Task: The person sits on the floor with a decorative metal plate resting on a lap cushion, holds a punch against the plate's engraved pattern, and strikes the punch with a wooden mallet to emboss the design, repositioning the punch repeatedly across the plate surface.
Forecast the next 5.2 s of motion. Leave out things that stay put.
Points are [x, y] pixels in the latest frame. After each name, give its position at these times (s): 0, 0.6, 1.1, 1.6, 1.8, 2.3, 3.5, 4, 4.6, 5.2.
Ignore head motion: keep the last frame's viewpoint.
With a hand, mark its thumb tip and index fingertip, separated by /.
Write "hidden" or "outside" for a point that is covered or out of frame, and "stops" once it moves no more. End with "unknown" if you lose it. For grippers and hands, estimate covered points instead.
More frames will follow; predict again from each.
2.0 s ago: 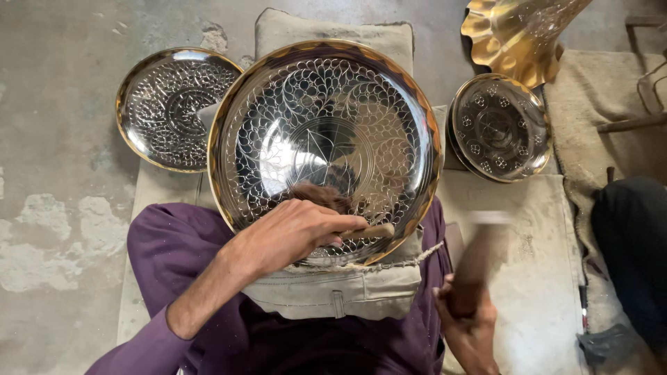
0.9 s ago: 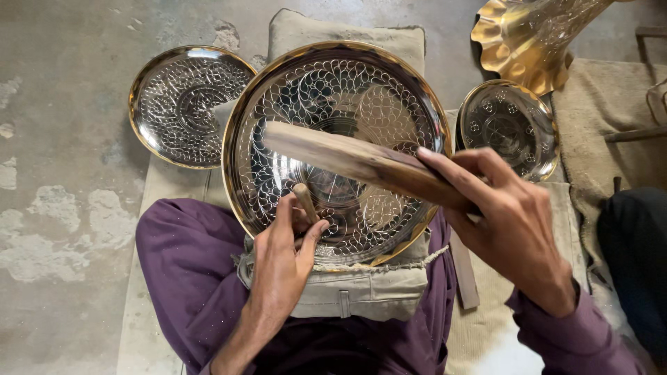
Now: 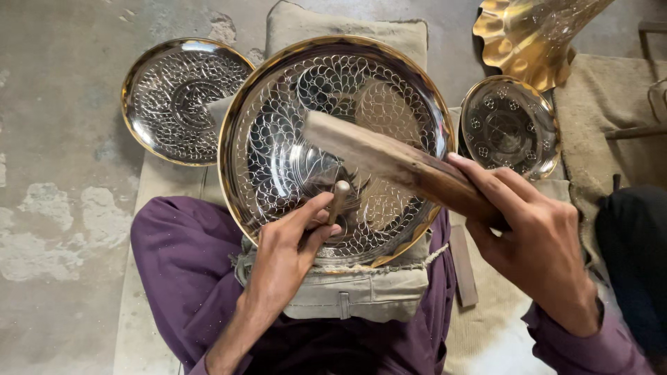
small wooden-handled punch: [337, 203] [342, 201] [364, 216] [366, 241] [366, 250] [353, 251] [352, 223] [349, 208] [327, 183] [321, 183]
long wooden mallet stick: [410, 170] [415, 178] [492, 252] [415, 293] [421, 313] [412, 318] [484, 253] [443, 248] [417, 152] [389, 140]
left hand: [329, 230]/[333, 196] [334, 227]/[343, 195] [336, 240]/[357, 211] [341, 245]/[371, 232] [334, 238]/[368, 236] [317, 239]/[356, 237] [325, 235]/[355, 212] [321, 222]/[349, 199] [317, 208]/[325, 176] [306, 208]/[320, 179]
right hand: [472, 211]/[458, 159] [455, 221]/[456, 167] [449, 301]/[466, 255] [397, 327]/[433, 299] [393, 332]/[426, 307] [380, 338]/[407, 318] [408, 296]/[432, 286] [404, 297]/[420, 268] [435, 226]/[454, 179] [432, 198]/[425, 143]

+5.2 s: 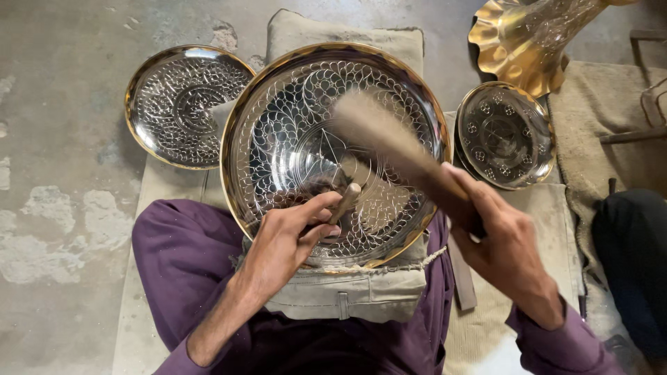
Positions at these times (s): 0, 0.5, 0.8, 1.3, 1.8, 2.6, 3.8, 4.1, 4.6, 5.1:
small wooden-handled punch: [344, 205] [305, 211] [304, 217] [316, 218] [326, 219] [352, 265] [374, 293] [376, 296] [376, 306] [381, 259]
long wooden mallet stick: [413, 165] [370, 167] [385, 178] [393, 181] [401, 173] [497, 254] [438, 353] [500, 369] outside [526, 337]
left hand: [329, 229]/[343, 201] [320, 231]/[305, 209] [318, 228]/[300, 209] [324, 232]/[312, 212] [326, 249]/[321, 210] [320, 291]/[345, 267] [343, 311]/[382, 280] [342, 306]/[383, 278] [342, 290]/[390, 284] [351, 283]/[386, 253]
right hand: [456, 222]/[450, 169] [443, 202]/[427, 154] [432, 179]/[396, 141] [442, 183]/[409, 150] [477, 223]/[467, 163] [481, 336]/[487, 271] outside/[452, 373] outside outside/[440, 368] [462, 369]/[507, 341]

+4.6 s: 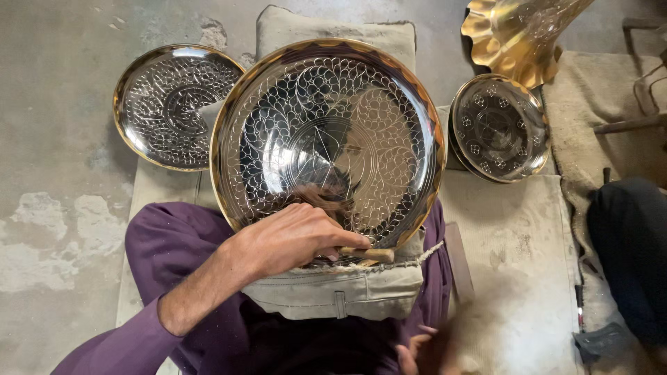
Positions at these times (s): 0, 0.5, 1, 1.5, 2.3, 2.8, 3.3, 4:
small wooden-handled punch: [368, 254] [371, 219] [372, 234] [363, 217] [323, 178] [286, 176] [279, 166] [284, 144]
long wooden mallet stick: [461, 331] [495, 286] [434, 267] [452, 254] [418, 112] [344, 127] [334, 104] [352, 94]
left hand: [340, 243]/[378, 237] [347, 239]/[375, 214] [337, 239]/[366, 226] [337, 235]/[359, 207] [314, 209]/[318, 175] [301, 194]/[285, 169] [297, 183]/[279, 164] [293, 162]/[282, 139]
right hand: [399, 346]/[427, 323] [443, 316]/[480, 291] [440, 307]/[466, 279] [445, 289]/[461, 264] [431, 182]/[432, 131] [416, 155]/[390, 101] [394, 105]/[352, 64] [392, 96]/[368, 60]

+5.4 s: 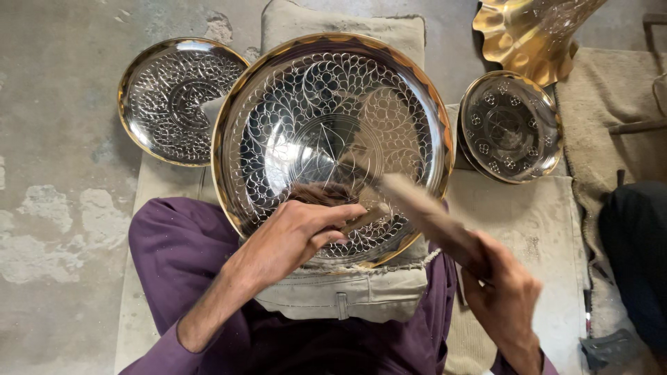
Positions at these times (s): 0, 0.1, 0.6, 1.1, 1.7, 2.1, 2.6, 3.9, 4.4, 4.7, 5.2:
small wooden-handled punch: [365, 218] [368, 215] [376, 187] [372, 158] [375, 62] [403, 54] [402, 5] [249, 95] [249, 71] [255, 56] [288, 37]
long wooden mallet stick: [442, 229] [496, 219] [455, 224] [439, 214] [547, 194] [543, 123] [493, 69] [274, 41] [281, 3] outside outside
left hand: [342, 244]/[361, 208] [352, 235]/[374, 200] [344, 201]/[373, 177] [339, 170]/[371, 153] [355, 90]/[383, 51] [372, 73]/[414, 38] [357, 22]/outside [261, 109]/[250, 92] [263, 82]/[248, 67] [266, 74]/[258, 48] [286, 66]/[286, 33]
right hand: [468, 269]/[477, 238] [461, 266]/[469, 241] [447, 260]/[459, 233] [452, 247]/[465, 221] [435, 199]/[448, 185] [482, 152]/[496, 146] [479, 114]/[498, 84] [328, 74]/[314, 32] outside outside outside

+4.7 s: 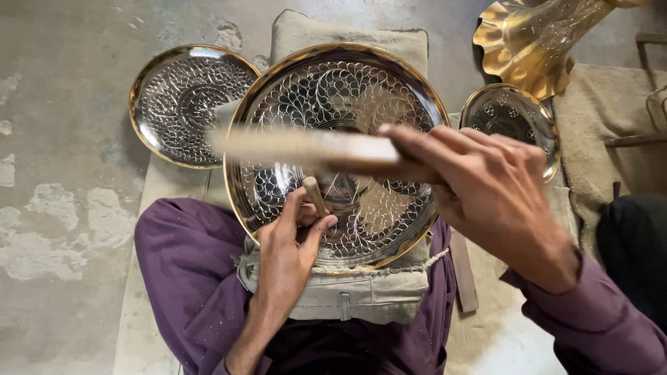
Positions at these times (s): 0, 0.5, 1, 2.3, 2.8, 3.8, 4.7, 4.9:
small wooden-handled punch: [316, 199] [356, 188] [409, 196] [517, 288] [547, 281] [439, 228] [444, 237] [455, 228]
long wooden mallet stick: [356, 152] [412, 131] [529, 138] [573, 267] [604, 275] [572, 142] [620, 163] [634, 173]
left hand: [328, 218]/[320, 191] [354, 219]/[355, 184] [395, 227]/[412, 189] [472, 295]/[527, 266] [485, 278]/[543, 265] [441, 272]/[438, 220] [464, 268]/[448, 222] [463, 261]/[462, 214]
right hand: [431, 168]/[403, 128] [482, 185]/[479, 134] [530, 222]/[544, 180] [578, 314]/[614, 284] [609, 323]/[649, 303] outside outside outside

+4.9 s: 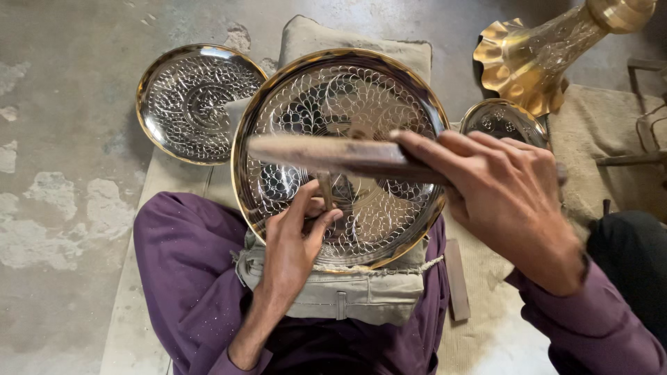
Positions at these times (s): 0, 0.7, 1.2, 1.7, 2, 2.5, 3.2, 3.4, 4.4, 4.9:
small wooden-handled punch: [326, 192] [349, 190] [360, 193] [368, 201] [369, 205] [375, 203] [379, 211] [380, 221] [350, 189] [315, 191]
long wooden mallet stick: [386, 160] [396, 167] [408, 175] [422, 180] [481, 184] [477, 213] [448, 231] [481, 242] [417, 173] [391, 157]
left hand: [332, 211]/[329, 183] [343, 211]/[344, 181] [352, 217]/[361, 189] [355, 225]/[369, 195] [352, 229]/[369, 203] [353, 224]/[376, 197] [354, 227]/[381, 208] [348, 227]/[381, 212] [334, 207]/[345, 182] [325, 209]/[315, 180]
right hand: [435, 166]/[410, 133] [454, 198]/[447, 156] [457, 211]/[457, 178] [457, 231]/[465, 196] [455, 239]/[466, 213] [463, 255]/[479, 240] [452, 268]/[469, 242] [444, 263]/[462, 246] [455, 211]/[459, 180] [441, 164]/[401, 124]

